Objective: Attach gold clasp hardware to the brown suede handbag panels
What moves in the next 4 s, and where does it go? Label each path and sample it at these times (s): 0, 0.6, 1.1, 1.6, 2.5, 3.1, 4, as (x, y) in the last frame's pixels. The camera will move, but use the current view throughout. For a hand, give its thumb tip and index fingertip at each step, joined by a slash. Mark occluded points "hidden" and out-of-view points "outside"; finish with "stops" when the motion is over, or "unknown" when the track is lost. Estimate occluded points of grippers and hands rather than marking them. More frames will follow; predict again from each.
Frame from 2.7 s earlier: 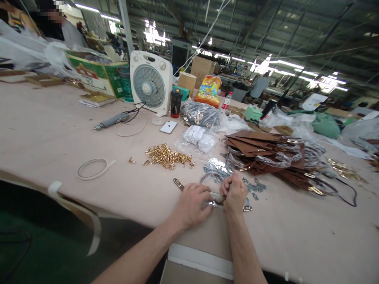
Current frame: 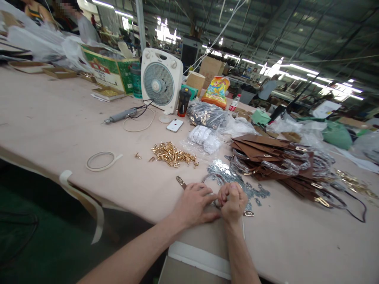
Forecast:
gray cylindrical pressing tool: (225, 200) (225, 200) (233, 204) (224, 201) (227, 203) (223, 193) (216, 199)
right hand: (232, 183)/(227, 196) (233, 186)/(229, 198) (242, 192)/(237, 203) (231, 186)/(226, 197) (235, 186)/(232, 199) (230, 175)/(226, 187) (219, 188)/(218, 201)

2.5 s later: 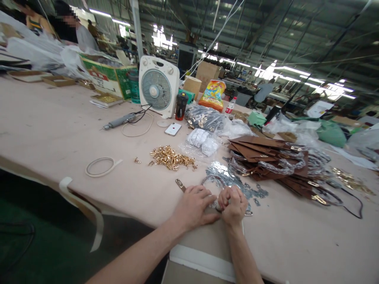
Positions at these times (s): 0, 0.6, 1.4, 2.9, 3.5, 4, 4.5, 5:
gray cylindrical pressing tool: (226, 204) (222, 194) (214, 201) (214, 200) (226, 197) (201, 189) (196, 193) (203, 199)
left hand: (220, 218)/(218, 202) (219, 218)/(216, 201) (217, 216)/(215, 202) (217, 219)/(214, 204) (188, 200)/(190, 185) (191, 201)/(193, 189) (190, 200)/(194, 193) (202, 219)/(198, 195)
right hand: (233, 186)/(230, 200) (228, 176)/(224, 188) (217, 189)/(217, 203) (219, 187)/(218, 203) (241, 177)/(236, 187) (206, 168)/(205, 179) (201, 175)/(200, 187) (210, 187)/(207, 200)

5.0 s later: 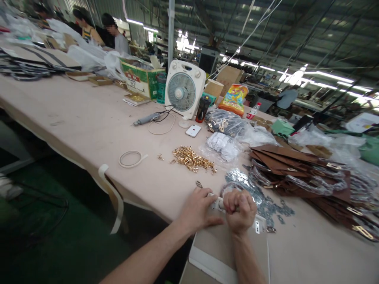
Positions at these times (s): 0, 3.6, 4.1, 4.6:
beige handbag panel with handle: (228, 248) (234, 261) stops
white tape strip with tan backing: (117, 196) (102, 205) (89, 209) (114, 231)
left hand: (223, 225)/(219, 200) (83, 171)/(92, 172) (98, 174)/(95, 179) (88, 199)/(94, 210)

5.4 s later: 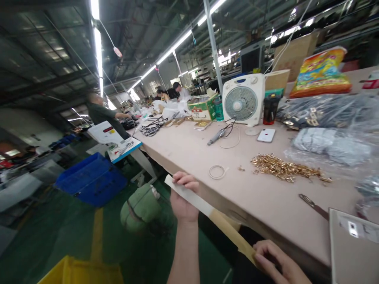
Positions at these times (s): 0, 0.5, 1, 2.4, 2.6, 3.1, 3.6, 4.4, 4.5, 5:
white tape strip with tan backing: (207, 209) (187, 208) (320, 245) outside outside outside outside outside outside outside
left hand: (177, 180)/(175, 182) (149, 165)/(152, 161) (339, 243)/(354, 240) outside outside outside outside outside outside outside

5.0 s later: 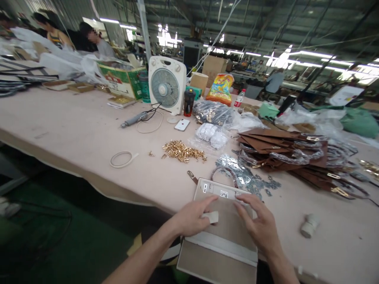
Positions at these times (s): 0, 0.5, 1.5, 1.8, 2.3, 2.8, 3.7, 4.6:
white tape strip with tan backing: (210, 218) (205, 218) (206, 223) (205, 222) (204, 222) (203, 221) (203, 218) (188, 221)
left hand: (207, 222)/(219, 197) (207, 225)/(219, 199) (208, 217)/(210, 224) (208, 215)/(208, 221) (209, 216)/(210, 222) (208, 216)/(210, 221) (210, 213)/(210, 218) (188, 219)/(196, 193)
right hand: (236, 205)/(234, 197) (214, 218)/(207, 214) (215, 218)/(211, 220) (214, 217)/(211, 223) (231, 193)/(228, 194) (223, 189)/(222, 193) (221, 190)/(221, 184) (217, 201)/(217, 192)

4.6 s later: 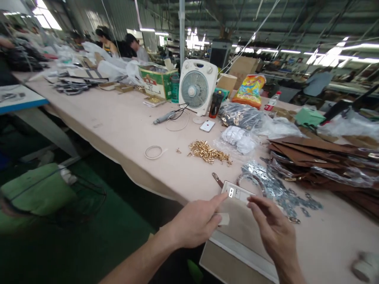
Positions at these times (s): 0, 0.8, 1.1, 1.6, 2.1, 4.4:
beige handbag panel with handle: (242, 235) (242, 235) (242, 235) (242, 235) (242, 235) (247, 230)
white tape strip with tan backing: (221, 219) (223, 225) (215, 213) (221, 225) (220, 225) hidden
left hand: (222, 217)/(229, 194) (226, 221)/(227, 232) (223, 209)/(221, 214) (225, 222)/(227, 227) (224, 221)/(227, 227) (234, 204)/(228, 189)
right hand: (251, 207)/(250, 197) (232, 223)/(228, 226) (247, 233)/(242, 234) (234, 189)/(233, 191) (230, 190)/(231, 186) (238, 233)/(257, 217)

